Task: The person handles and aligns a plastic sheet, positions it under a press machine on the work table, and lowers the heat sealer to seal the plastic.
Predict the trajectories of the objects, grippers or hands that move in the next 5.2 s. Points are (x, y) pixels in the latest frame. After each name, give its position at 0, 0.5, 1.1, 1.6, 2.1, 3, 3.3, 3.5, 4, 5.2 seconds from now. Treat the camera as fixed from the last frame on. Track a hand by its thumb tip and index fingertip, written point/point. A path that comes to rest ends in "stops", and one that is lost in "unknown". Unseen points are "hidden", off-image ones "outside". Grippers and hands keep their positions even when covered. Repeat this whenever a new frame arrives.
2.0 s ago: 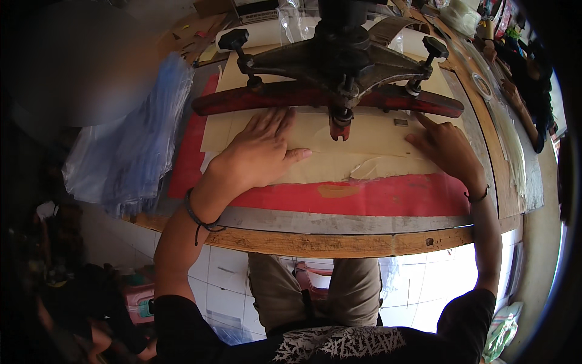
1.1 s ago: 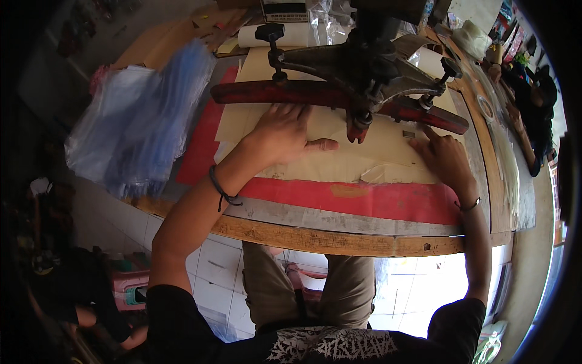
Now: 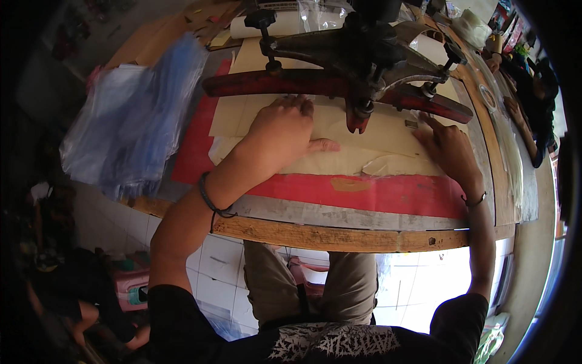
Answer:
left hand: (333, 150)/(304, 102) (333, 152)/(309, 99) (328, 149)/(306, 99) (330, 151)/(308, 98) (326, 148)/(306, 97) (331, 152)/(319, 101) (329, 150)/(313, 101) (328, 149)/(313, 100) (329, 149)/(316, 100) (350, 150)/(335, 104)
right hand: (420, 134)/(425, 117) (419, 137)/(424, 118) (418, 137)/(425, 117) (420, 137)/(426, 116) (421, 142)/(425, 120) (424, 142)/(428, 123) (426, 140)/(436, 118) (427, 139)/(439, 118) (425, 139)/(433, 117) (370, 142)/(379, 116)

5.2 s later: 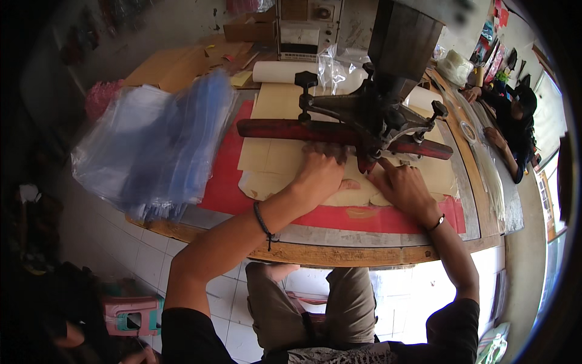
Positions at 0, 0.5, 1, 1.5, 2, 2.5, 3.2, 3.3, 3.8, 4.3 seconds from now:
left hand: (355, 186)/(342, 148) (351, 180)/(328, 155) (353, 183)/(339, 148) (355, 181)/(339, 145) (355, 184)/(324, 162) (358, 180)/(338, 152) (352, 178)/(319, 160) (351, 178)/(320, 153) (342, 179)/(315, 146) (341, 177)/(312, 147)
right hand: (371, 179)/(377, 157) (380, 172)/(384, 155) (380, 170)/(389, 155) (381, 169)/(385, 152) (387, 169)/(389, 161) (400, 169)/(399, 158) (409, 174)/(409, 154) (412, 173)/(412, 154) (419, 172)/(416, 159) (426, 169)/(415, 161)

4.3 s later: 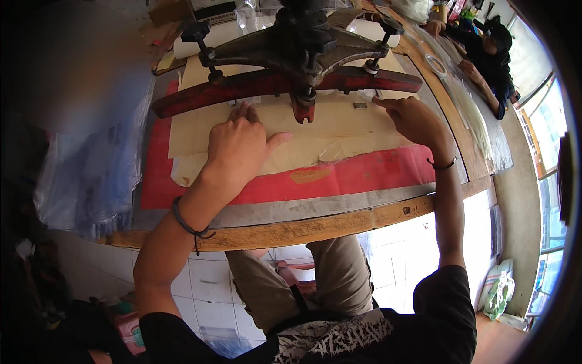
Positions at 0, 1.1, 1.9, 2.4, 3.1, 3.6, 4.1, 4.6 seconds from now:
left hand: (285, 136)/(246, 109) (285, 136)/(251, 114) (296, 126)/(277, 116) (299, 124)/(277, 119) unknown
right hand: (392, 108)/(377, 102) (393, 109)/(378, 102) (368, 123)/(361, 104) (374, 120)/(363, 107) (380, 127)/(367, 106) (373, 116)/(373, 103) stops

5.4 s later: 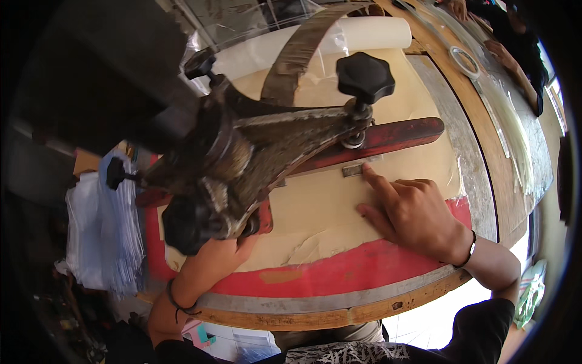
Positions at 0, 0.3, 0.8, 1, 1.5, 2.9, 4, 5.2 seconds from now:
clear plastic sheet: (296, 223) (298, 221) (296, 222) (291, 221) (296, 214) (311, 207) (311, 206) (311, 202)
left hand: (254, 227)/(251, 201) (254, 229)/(254, 202) (252, 231)/(249, 201) (245, 226)/(244, 205) (248, 218)/(249, 209) (273, 206)/(261, 173) (266, 205)/(240, 206) (260, 201)/(233, 179)
right hand: (365, 207)/(370, 166) (369, 208)/(374, 162) (377, 195)/(377, 160) (378, 194)/(377, 161) (377, 192)/(378, 160) (411, 160)/(390, 147) (411, 161)/(391, 148) (409, 158)/(389, 140)

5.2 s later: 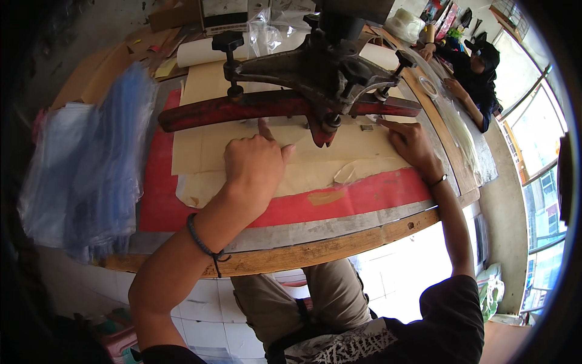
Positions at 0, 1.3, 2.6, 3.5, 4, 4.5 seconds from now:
left hand: (289, 149)/(260, 132) (290, 152)/(259, 131) (270, 159)/(254, 156) (271, 157)/(250, 156) (233, 254)/(229, 233) (241, 256)/(230, 243)
right hand: (394, 134)/(382, 122) (395, 133)/(383, 121) (394, 119)/(389, 111) (398, 143)/(390, 138) (422, 189)/(418, 181) (421, 208)/(416, 196)

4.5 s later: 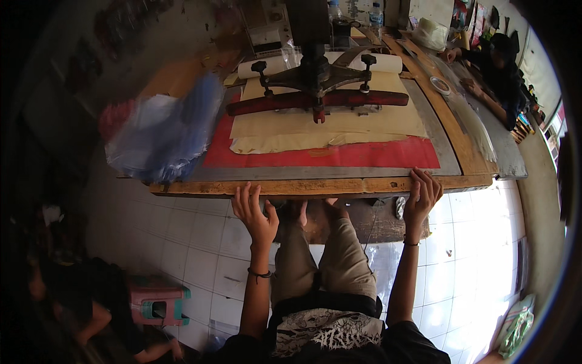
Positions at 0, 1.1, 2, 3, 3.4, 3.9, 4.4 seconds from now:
clear plastic sheet: (323, 133) (323, 133) (323, 133) (323, 133) (324, 136) (323, 128) (326, 71)
right hand: (416, 180)/(413, 171) (421, 183)/(415, 173) (422, 184)/(416, 174) (380, 127)/(379, 114) (380, 127)/(378, 117) (383, 121)/(382, 114) (465, 114)/(467, 109)

